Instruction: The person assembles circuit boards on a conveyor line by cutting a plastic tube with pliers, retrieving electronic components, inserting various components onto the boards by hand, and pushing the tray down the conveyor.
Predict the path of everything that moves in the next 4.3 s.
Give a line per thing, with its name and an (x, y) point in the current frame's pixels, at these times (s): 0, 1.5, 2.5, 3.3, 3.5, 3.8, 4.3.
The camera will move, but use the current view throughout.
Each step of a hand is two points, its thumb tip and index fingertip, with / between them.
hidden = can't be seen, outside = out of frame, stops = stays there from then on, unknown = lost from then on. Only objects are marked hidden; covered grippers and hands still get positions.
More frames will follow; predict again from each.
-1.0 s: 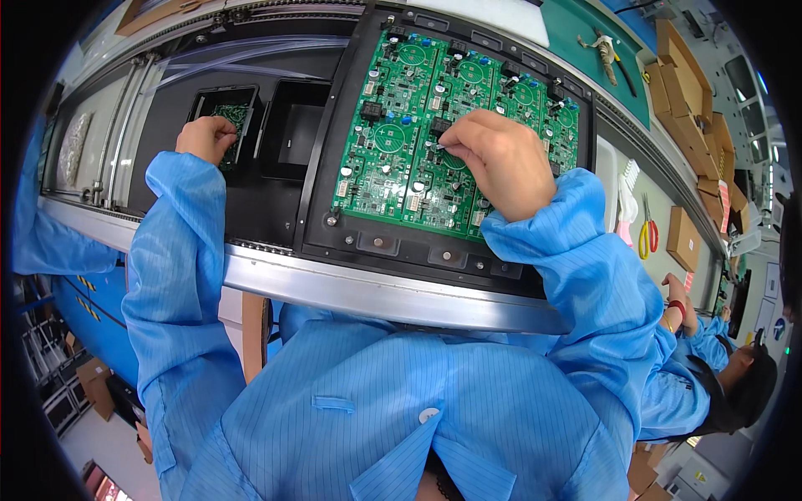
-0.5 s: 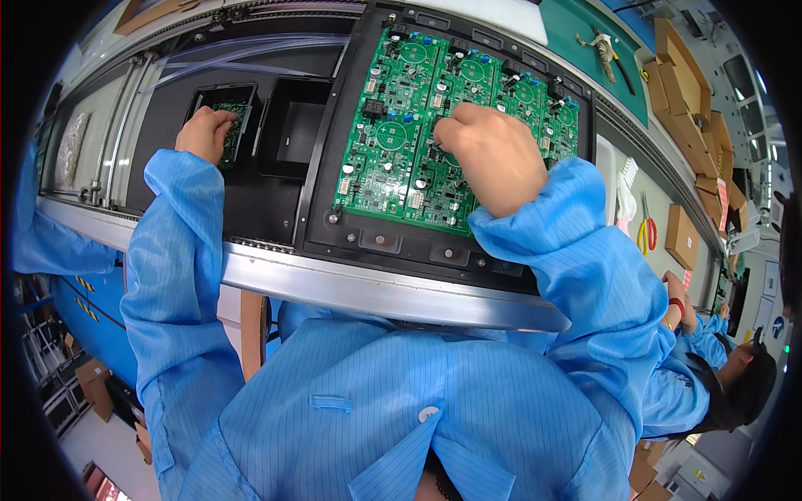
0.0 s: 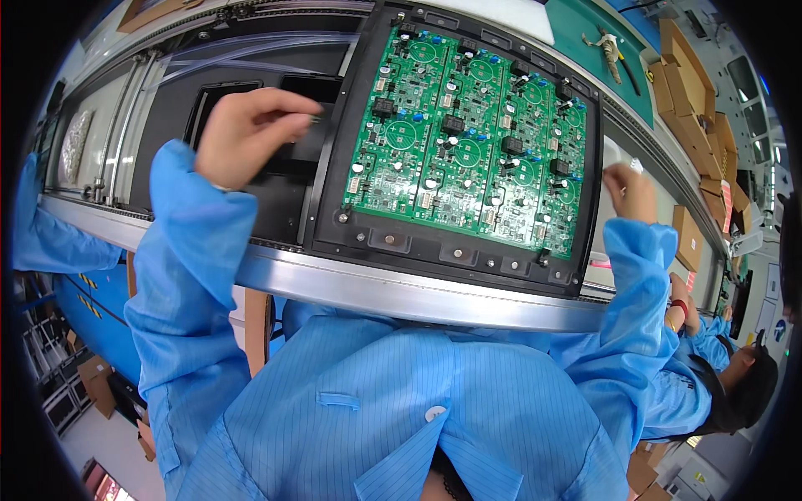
black cylindrical capacitor: hidden (615, 189) (384, 130) stops
left hand: (299, 126)/(309, 110) (373, 136)/(379, 127) (308, 119)/(313, 112) (308, 123)/(313, 116) (312, 130)/(317, 121) (324, 156)/(331, 137) (323, 158)/(333, 143)
right hand: (608, 181)/(608, 175) (609, 202)/(607, 185) (414, 132)/(402, 123) (408, 124)/(397, 118) (411, 127)/(406, 116) (475, 242)/(472, 217) (403, 305)/(404, 287)

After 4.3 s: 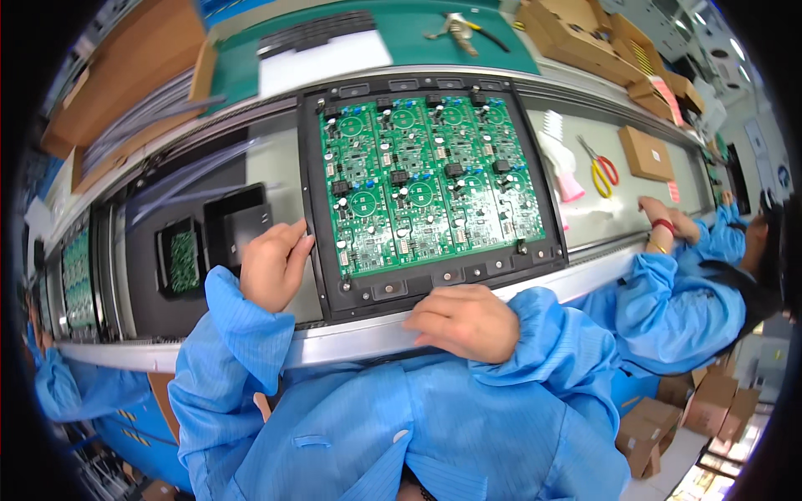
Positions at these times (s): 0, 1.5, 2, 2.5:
left hand: (307, 245)/(309, 230) (148, 250)/(147, 235) (106, 298)/(94, 289) (141, 266)/(129, 254)
right hand: (423, 338)/(416, 323) (262, 349)/(257, 338) (439, 184)/(435, 158) (531, 145)/(521, 122)

